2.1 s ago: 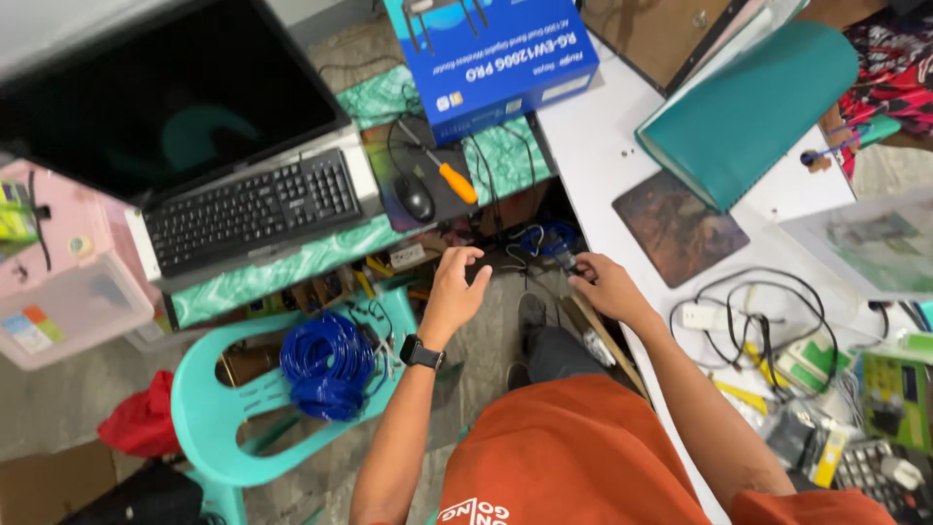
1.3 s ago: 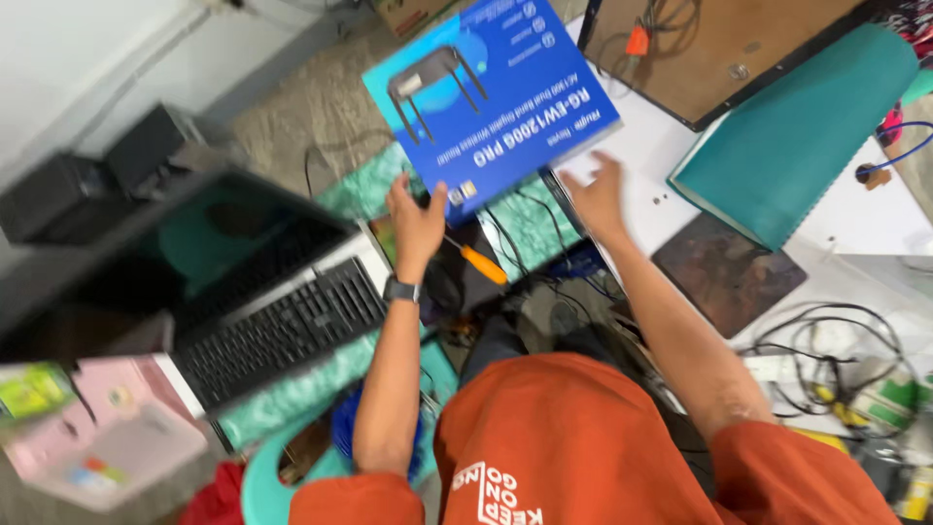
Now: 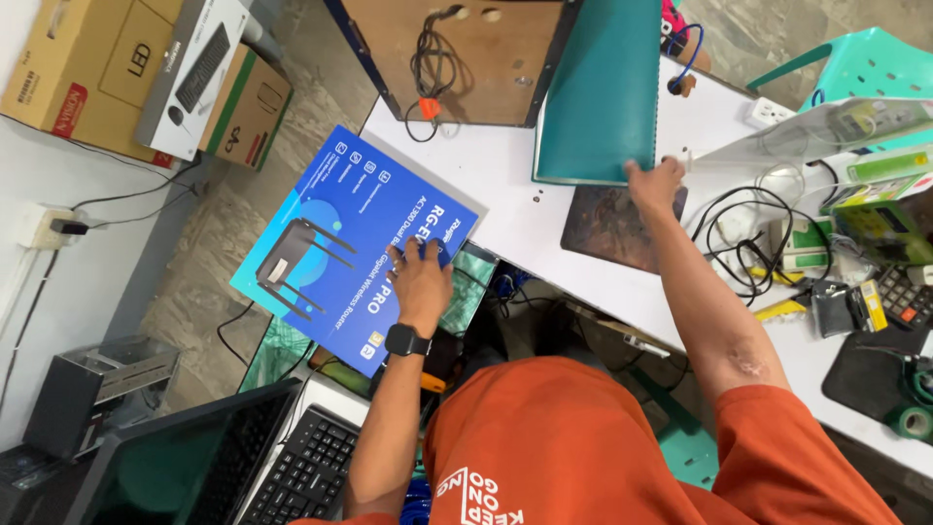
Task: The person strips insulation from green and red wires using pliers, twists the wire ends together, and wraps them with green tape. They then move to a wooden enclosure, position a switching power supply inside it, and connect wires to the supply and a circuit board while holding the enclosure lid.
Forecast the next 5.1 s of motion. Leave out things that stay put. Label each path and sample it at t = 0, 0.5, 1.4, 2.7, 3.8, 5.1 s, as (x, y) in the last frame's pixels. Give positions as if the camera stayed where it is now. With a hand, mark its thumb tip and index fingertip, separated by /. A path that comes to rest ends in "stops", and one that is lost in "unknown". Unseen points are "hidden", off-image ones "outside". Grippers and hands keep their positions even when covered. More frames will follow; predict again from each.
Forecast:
blue router box: (357, 248) (360, 250) (271, 266) stops
teal spiral binder: (601, 88) (615, 106) (459, 300) (376, 286) stops
wooden enclosure with pink padded top: (455, 55) (455, 55) (455, 55) (492, 59) (503, 19) hidden
plywood door panel with power supply and circuit board: (455, 61) (455, 61) (455, 61) (483, 84) (558, 111) (620, 165)
left hand: (450, 268)/(435, 241) (458, 270)/(434, 239) (422, 231)/(390, 197) (405, 225)/(358, 191) (681, 6)/outside unknown
right hand: (623, 155)/(668, 148) (617, 191)/(617, 177) (563, 313)/(550, 306) (484, 62)/(524, 49) (602, 91)/(612, 77) (741, 148)/(750, 124)

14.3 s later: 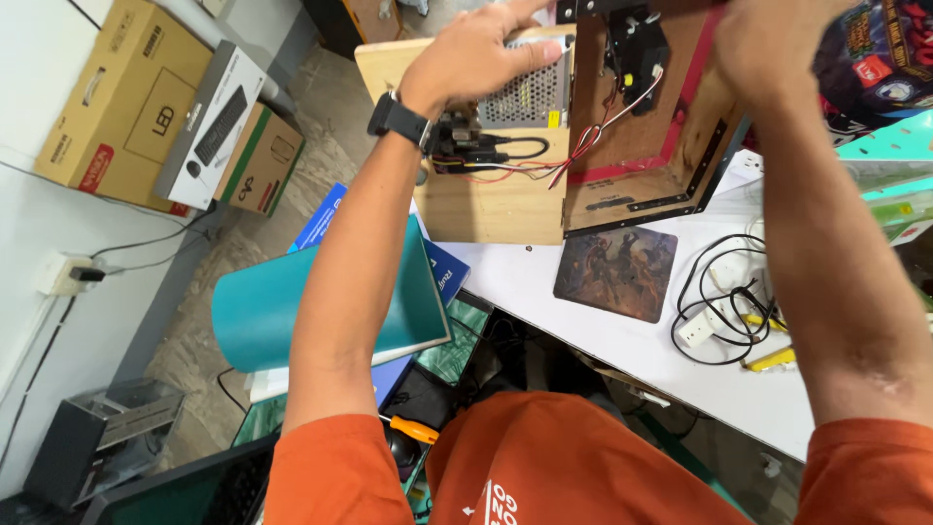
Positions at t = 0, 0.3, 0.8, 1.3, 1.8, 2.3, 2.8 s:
wooden enclosure with pink padded top: hidden (667, 111) (681, 90) (686, 67) (698, 77) (690, 109) (694, 111)
plywood door panel with power supply and circuit board: (474, 139) (477, 141) (475, 141) (482, 143) (478, 184) (478, 202) (484, 184)
left hand: (557, 52)/(548, 5) (559, 54)/outside (413, 148)/(397, 129) (413, 151)/(421, 151) (428, 203)/(425, 193) (439, 220)/(424, 201) (444, 212)/(427, 193)

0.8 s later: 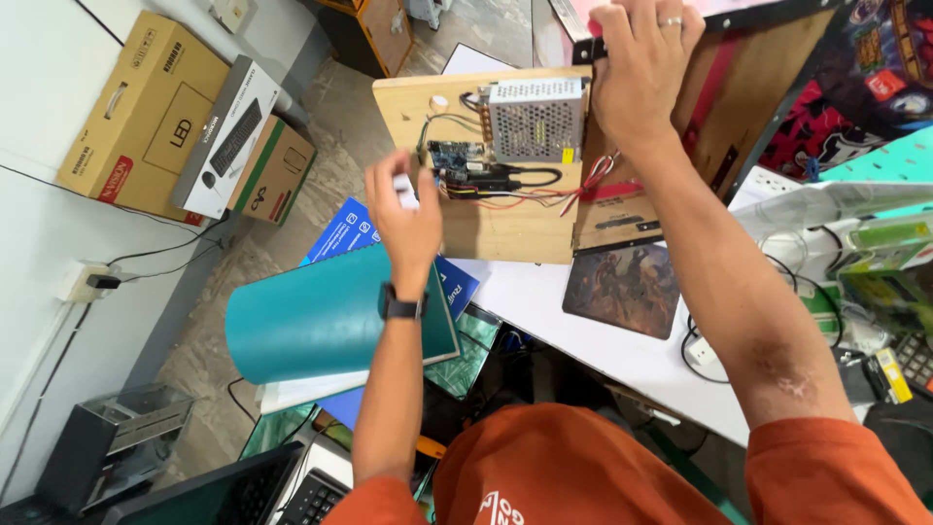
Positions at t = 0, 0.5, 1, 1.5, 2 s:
wooden enclosure with pink padded top: (692, 117) (698, 96) (709, 105) (701, 136) (705, 138)
plywood door panel with power supply and circuit board: (488, 163) (495, 163) (489, 202) (489, 219) (496, 202)
left hand: (428, 169)/(413, 152) (427, 171)/(434, 170) (440, 221)/(437, 210) (450, 237)/(436, 218) (456, 229)/(439, 210)
right hand: (618, 56)/(603, 25) (624, 53)/(601, 22) (622, 158)/(607, 109) (619, 195)/(607, 143) (634, 152)/(612, 110)

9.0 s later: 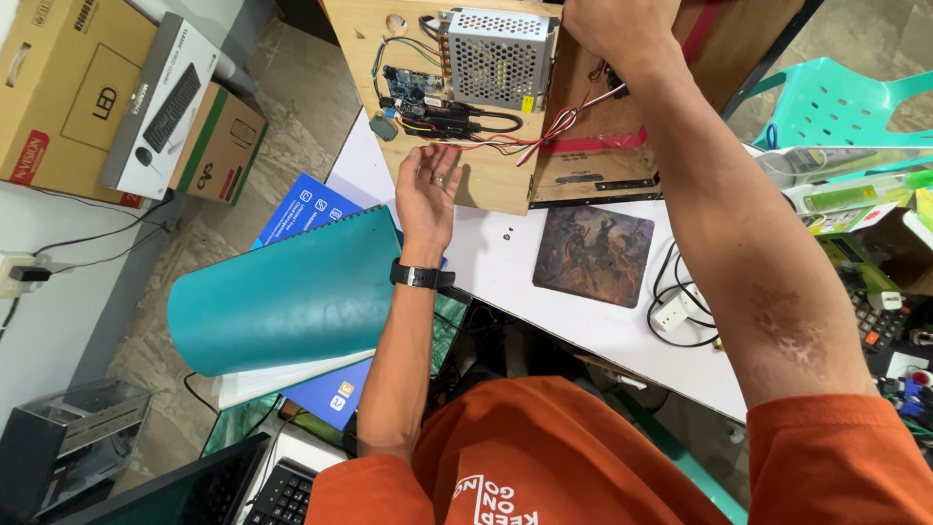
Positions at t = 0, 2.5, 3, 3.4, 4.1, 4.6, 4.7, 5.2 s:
left hand: (414, 150)/(430, 149) (423, 146)/(430, 144) (425, 140)/(431, 146) (406, 132)/(403, 126) (424, 155)/(409, 129) (423, 163)/(407, 137) (422, 162)/(407, 136) (427, 142)/(400, 122)

